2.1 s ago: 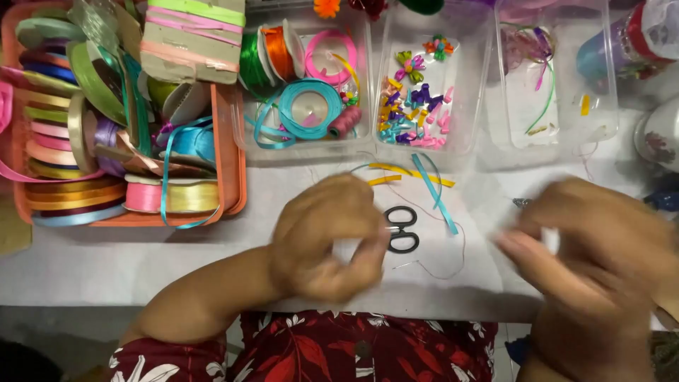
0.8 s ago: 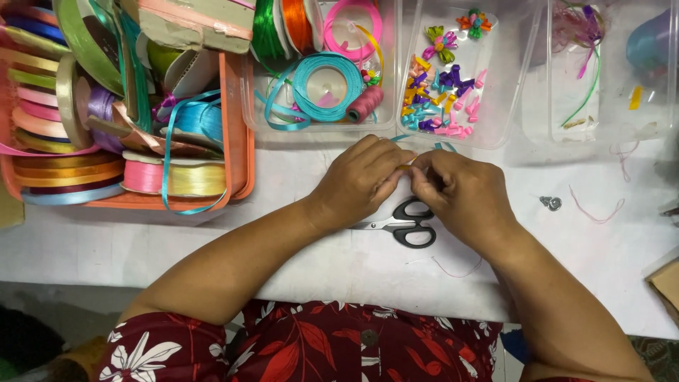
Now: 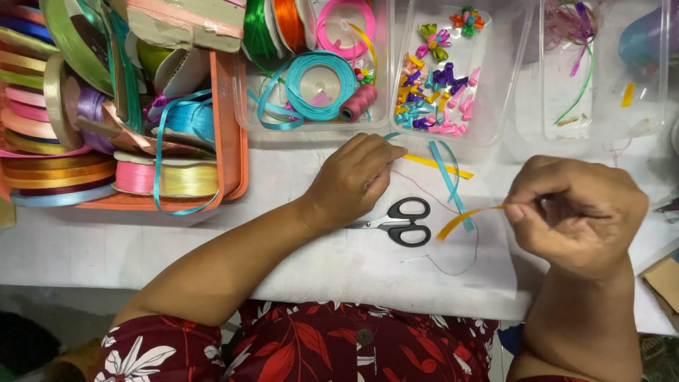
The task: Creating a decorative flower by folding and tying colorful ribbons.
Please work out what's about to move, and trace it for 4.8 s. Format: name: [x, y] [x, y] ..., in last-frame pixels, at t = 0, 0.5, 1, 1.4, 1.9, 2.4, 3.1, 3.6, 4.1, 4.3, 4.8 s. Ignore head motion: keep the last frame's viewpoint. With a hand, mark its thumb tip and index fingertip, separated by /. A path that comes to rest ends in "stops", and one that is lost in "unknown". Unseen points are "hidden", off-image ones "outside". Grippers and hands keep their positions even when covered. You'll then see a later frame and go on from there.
short yellow ribbon strip: [467, 214] [397, 165] [383, 155] [392, 166] [385, 156] [385, 166] [353, 168] [351, 170] [374, 184] [384, 183] [409, 180]
needle with pink thread: [474, 249] [474, 249] [448, 274] [462, 270] [455, 243] [451, 247] [494, 177] [514, 215] [530, 244] [512, 229] hidden
left hand: [385, 163]/[404, 153] [394, 167]/[403, 161] [380, 150]/[390, 144] [388, 164]/[397, 164] [378, 158]/[387, 152] [379, 168]/[391, 157] [355, 147]/[364, 134] [352, 143]/[362, 141] [395, 175]/[406, 174] [394, 174]/[410, 173] [405, 184]/[417, 187]
right hand: [500, 191]/[518, 203] [416, 169]/[412, 161] [389, 172]/[393, 166] [412, 167]/[409, 172] [499, 190]/[483, 176] [430, 196]/[426, 200] [647, 188]/[618, 187] unknown

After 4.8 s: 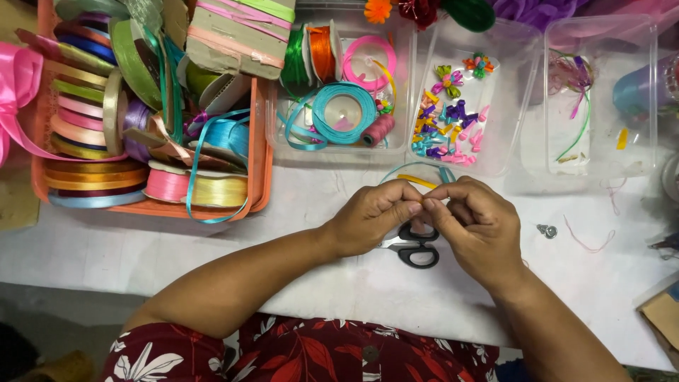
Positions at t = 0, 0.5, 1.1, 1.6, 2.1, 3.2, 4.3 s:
short yellow ribbon strip: [421, 202] [401, 241] [424, 237] [401, 233] [413, 237] [397, 235] [394, 233]
right hand: [430, 201]/[431, 196] [434, 198]/[438, 195] [433, 202]/[432, 202] [432, 205]/[423, 198] [429, 202]/[430, 202] [431, 202]/[427, 203] [438, 217]/[424, 206]

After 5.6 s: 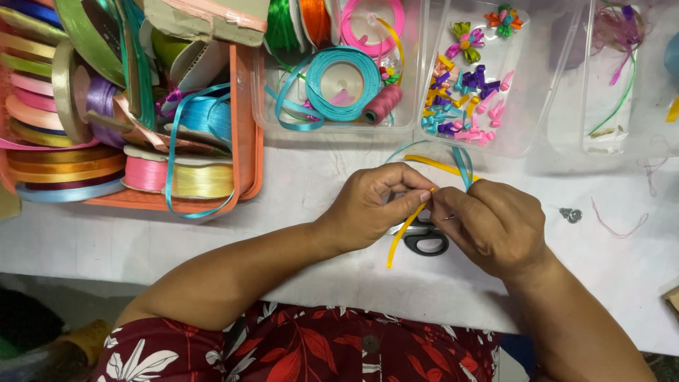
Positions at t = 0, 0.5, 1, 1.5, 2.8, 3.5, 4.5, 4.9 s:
short yellow ribbon strip: [403, 228] [402, 226] [409, 221] [416, 231] [431, 189] [400, 221] [399, 226] [395, 212]
right hand: [446, 189]/[443, 195] [445, 193]/[440, 194] [441, 190]/[437, 190] [440, 187]/[437, 189] [434, 191]/[436, 185] [437, 190]/[435, 186] [441, 193]/[439, 188] [456, 200]/[433, 185]

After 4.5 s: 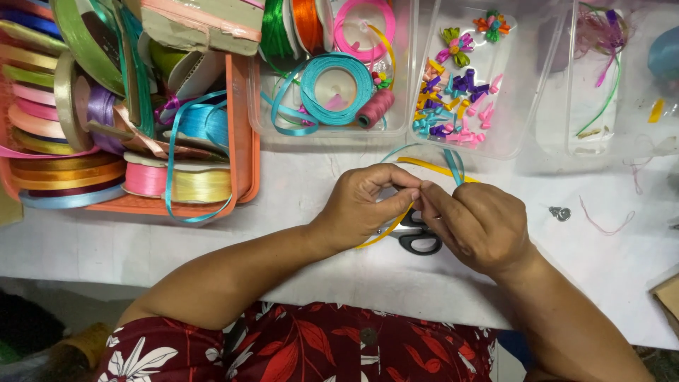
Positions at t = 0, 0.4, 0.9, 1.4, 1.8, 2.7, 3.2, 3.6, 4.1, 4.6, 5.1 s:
short yellow ribbon strip: [393, 226] [388, 213] [418, 190] [393, 230] [391, 226] [426, 194] [416, 202] [409, 209] [400, 217] [402, 211] [401, 211]
left hand: [417, 194]/[426, 183] [416, 188]/[422, 181] [416, 195]/[420, 188] [418, 198]/[424, 191] [417, 196]/[426, 188] [417, 193]/[420, 197] [420, 199]/[425, 201] [423, 202]/[423, 202] [416, 188]/[417, 191] stops
right hand: [432, 194]/[430, 190] [447, 201]/[424, 186] [430, 196]/[426, 184] [428, 187]/[430, 189] [434, 193]/[433, 196] [436, 194]/[439, 191] [429, 197]/[437, 200] [428, 202]/[437, 203] [470, 187]/[447, 164] [444, 186]/[443, 180] [441, 188]/[441, 182]

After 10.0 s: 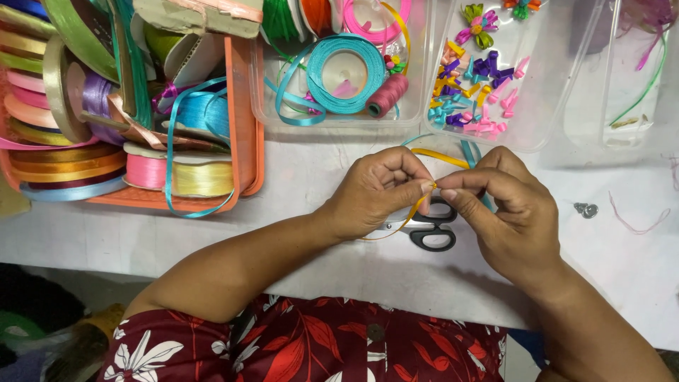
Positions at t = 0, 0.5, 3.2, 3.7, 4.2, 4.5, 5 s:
short yellow ribbon strip: [408, 219] [407, 225] [398, 210] [398, 210] [404, 214] stops
needle with pink thread: [438, 188] hidden hidden hidden hidden [452, 199] [444, 194]
left hand: [431, 187]/[426, 188] [434, 198]/[430, 197] [419, 171]/[421, 165] [419, 171]/[421, 164] [422, 181]/[427, 179] [427, 191]/[433, 192] [428, 191]/[433, 192]
right hand: [447, 192]/[444, 181] [438, 202]/[440, 183] unknown

